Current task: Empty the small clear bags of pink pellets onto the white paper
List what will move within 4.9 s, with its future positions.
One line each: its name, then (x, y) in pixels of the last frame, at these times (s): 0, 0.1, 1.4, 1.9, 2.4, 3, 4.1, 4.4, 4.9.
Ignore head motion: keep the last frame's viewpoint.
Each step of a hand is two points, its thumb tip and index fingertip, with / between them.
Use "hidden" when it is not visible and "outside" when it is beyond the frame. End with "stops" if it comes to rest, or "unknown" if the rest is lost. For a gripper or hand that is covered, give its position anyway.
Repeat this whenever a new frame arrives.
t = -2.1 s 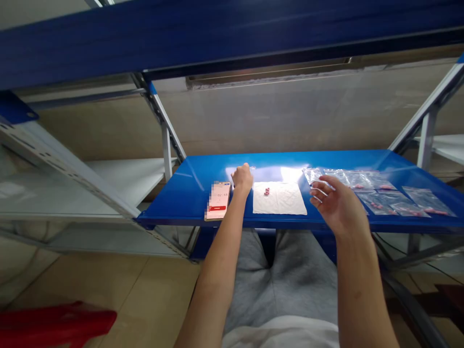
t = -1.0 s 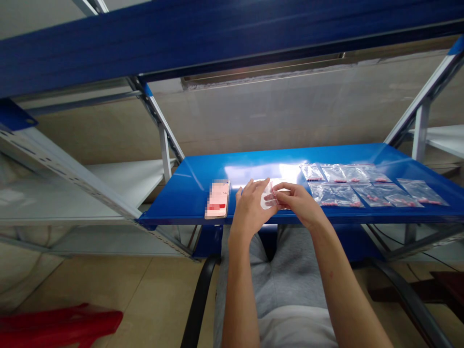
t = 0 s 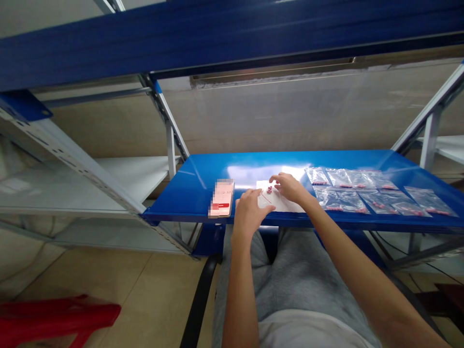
left hand: (273, 207)/(265, 192) (273, 208)/(265, 193) (273, 206)/(266, 193) (270, 206)/(263, 195) (271, 206)/(264, 195) (270, 206)/(263, 194) (270, 202)/(264, 188) (249, 190)/(249, 183) (269, 197)/(261, 180)
right hand: (276, 185)/(270, 183) (275, 186)/(269, 184) (273, 190)/(269, 192) (272, 188)/(270, 189) (270, 191)/(269, 193) (273, 185)/(271, 186) (262, 198)/(261, 201) (271, 194)/(269, 198) (263, 196)/(264, 203)

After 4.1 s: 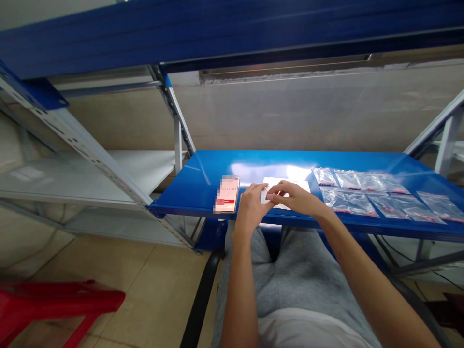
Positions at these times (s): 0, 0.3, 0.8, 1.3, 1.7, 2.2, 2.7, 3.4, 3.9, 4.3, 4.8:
left hand: (276, 200)/(271, 186) (256, 186)/(256, 180) (275, 195)/(268, 178) (273, 199)/(263, 183) (273, 201)/(265, 185) (276, 202)/(268, 186) stops
right hand: (269, 196)/(267, 199) (278, 192)/(276, 196) (270, 193)/(271, 200) (278, 188)/(278, 188) (279, 186)/(278, 188) (276, 188)/(271, 191) (277, 189)/(276, 190) (278, 185)/(274, 185) (277, 186)/(275, 188) (273, 187)/(268, 191) (274, 188)/(272, 189)

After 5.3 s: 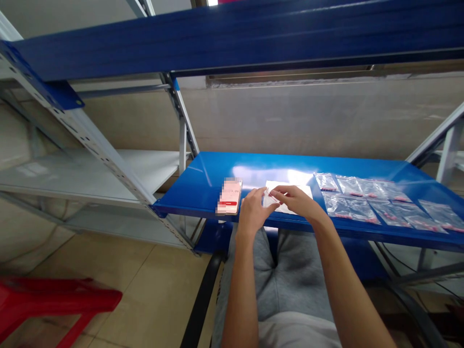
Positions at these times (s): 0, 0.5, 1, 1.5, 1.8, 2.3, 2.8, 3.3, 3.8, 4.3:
small clear zip bag: (270, 200) (280, 205) (286, 202) (290, 205) (292, 205) (289, 207) (297, 208) (311, 190) (368, 172) (430, 178)
bunch of pink pellets: (275, 207) (276, 216) (283, 212) (287, 216) (287, 216) (286, 218) (293, 218) (309, 206) (371, 189) (434, 189)
left hand: (278, 203)/(270, 189) (276, 191)/(276, 193) (277, 191)/(276, 195) (285, 192)/(282, 198) (288, 194)/(289, 198) (285, 193)/(287, 198) (290, 192)/(296, 196) (301, 199)/(306, 196) (362, 185)/(359, 178) (406, 184)/(416, 179)
right hand: (271, 194)/(271, 202) (287, 198)/(288, 198) (293, 193)/(294, 198) (292, 192)/(291, 194) (288, 193)/(291, 197) (291, 193)/(291, 200) (298, 191)/(296, 198) (316, 189)/(310, 188) (375, 181)/(376, 181) (436, 185)/(438, 187)

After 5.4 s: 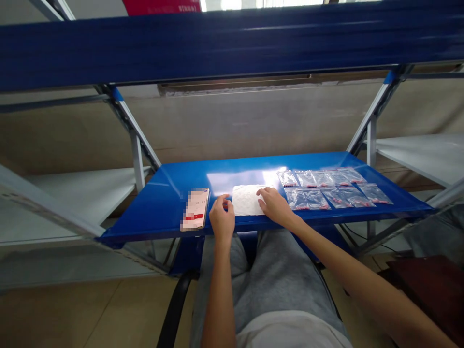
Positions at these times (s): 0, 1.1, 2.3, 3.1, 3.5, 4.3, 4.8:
small clear zip bag: (296, 198) (296, 198) (296, 198) (298, 199) (297, 201) (260, 201) (261, 204)
left hand: (228, 201)/(229, 196) (229, 202)/(231, 197) (258, 199)/(262, 194) (291, 194)/(294, 194) (286, 196)/(290, 197) (260, 200)/(259, 197) (261, 201)/(261, 204)
right hand: (261, 199)/(257, 197) (275, 196)/(270, 193) (302, 207)/(299, 202) (296, 214)/(294, 213) (294, 217)/(292, 214) (257, 197)/(259, 198) (256, 198)/(263, 201)

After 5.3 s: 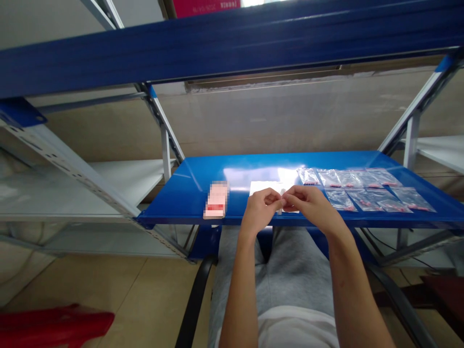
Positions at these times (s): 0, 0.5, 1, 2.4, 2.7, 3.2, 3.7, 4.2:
small clear zip bag: (283, 202) (281, 200) (282, 198) (277, 188) (280, 193) (277, 193) (273, 187) (271, 185)
bunch of pink pellets: hidden hidden hidden hidden hidden (286, 197) (283, 181) hidden
left hand: (285, 200)/(283, 203) (277, 193)/(278, 198) (276, 190)/(279, 193) (275, 194)/(279, 189) (274, 192)/(276, 186) (267, 194)/(270, 185) (278, 197)/(262, 174) (276, 195)/(264, 179)
right hand: (282, 196)/(284, 204) (283, 193)/(285, 202) (286, 193)/(288, 202) (299, 184)/(298, 185) (287, 188)/(281, 188) (284, 192)/(285, 193) (279, 175)/(280, 180) (280, 178)/(273, 181)

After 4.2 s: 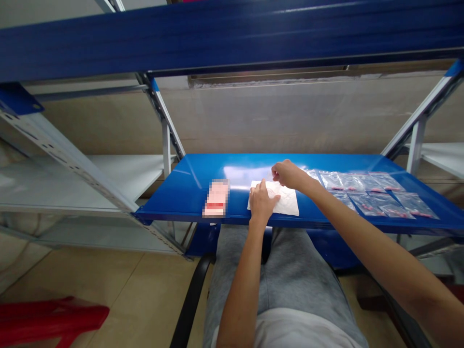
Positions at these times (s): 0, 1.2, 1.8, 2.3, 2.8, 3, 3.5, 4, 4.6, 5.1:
small clear zip bag: (273, 186) (271, 188) (271, 187) (271, 187) (273, 181) (273, 181) (272, 178) (266, 171) (261, 170) (261, 169)
left hand: (278, 195)/(266, 179) (276, 194)/(267, 181) (276, 195)/(267, 182) (276, 195)/(267, 181) (276, 194)/(267, 180) (276, 193)/(268, 181) (275, 191)/(266, 175) (255, 171)/(269, 163) (256, 174)/(261, 172) (255, 184)/(258, 179)
right hand: (282, 178)/(275, 182) (279, 192)/(280, 188) (283, 176)/(283, 180) (279, 184)/(281, 182) (284, 193)/(282, 192) (284, 195)/(281, 194) (286, 193)/(284, 191) (272, 169)/(272, 159) (265, 172)/(262, 173) (292, 197)/(289, 191)

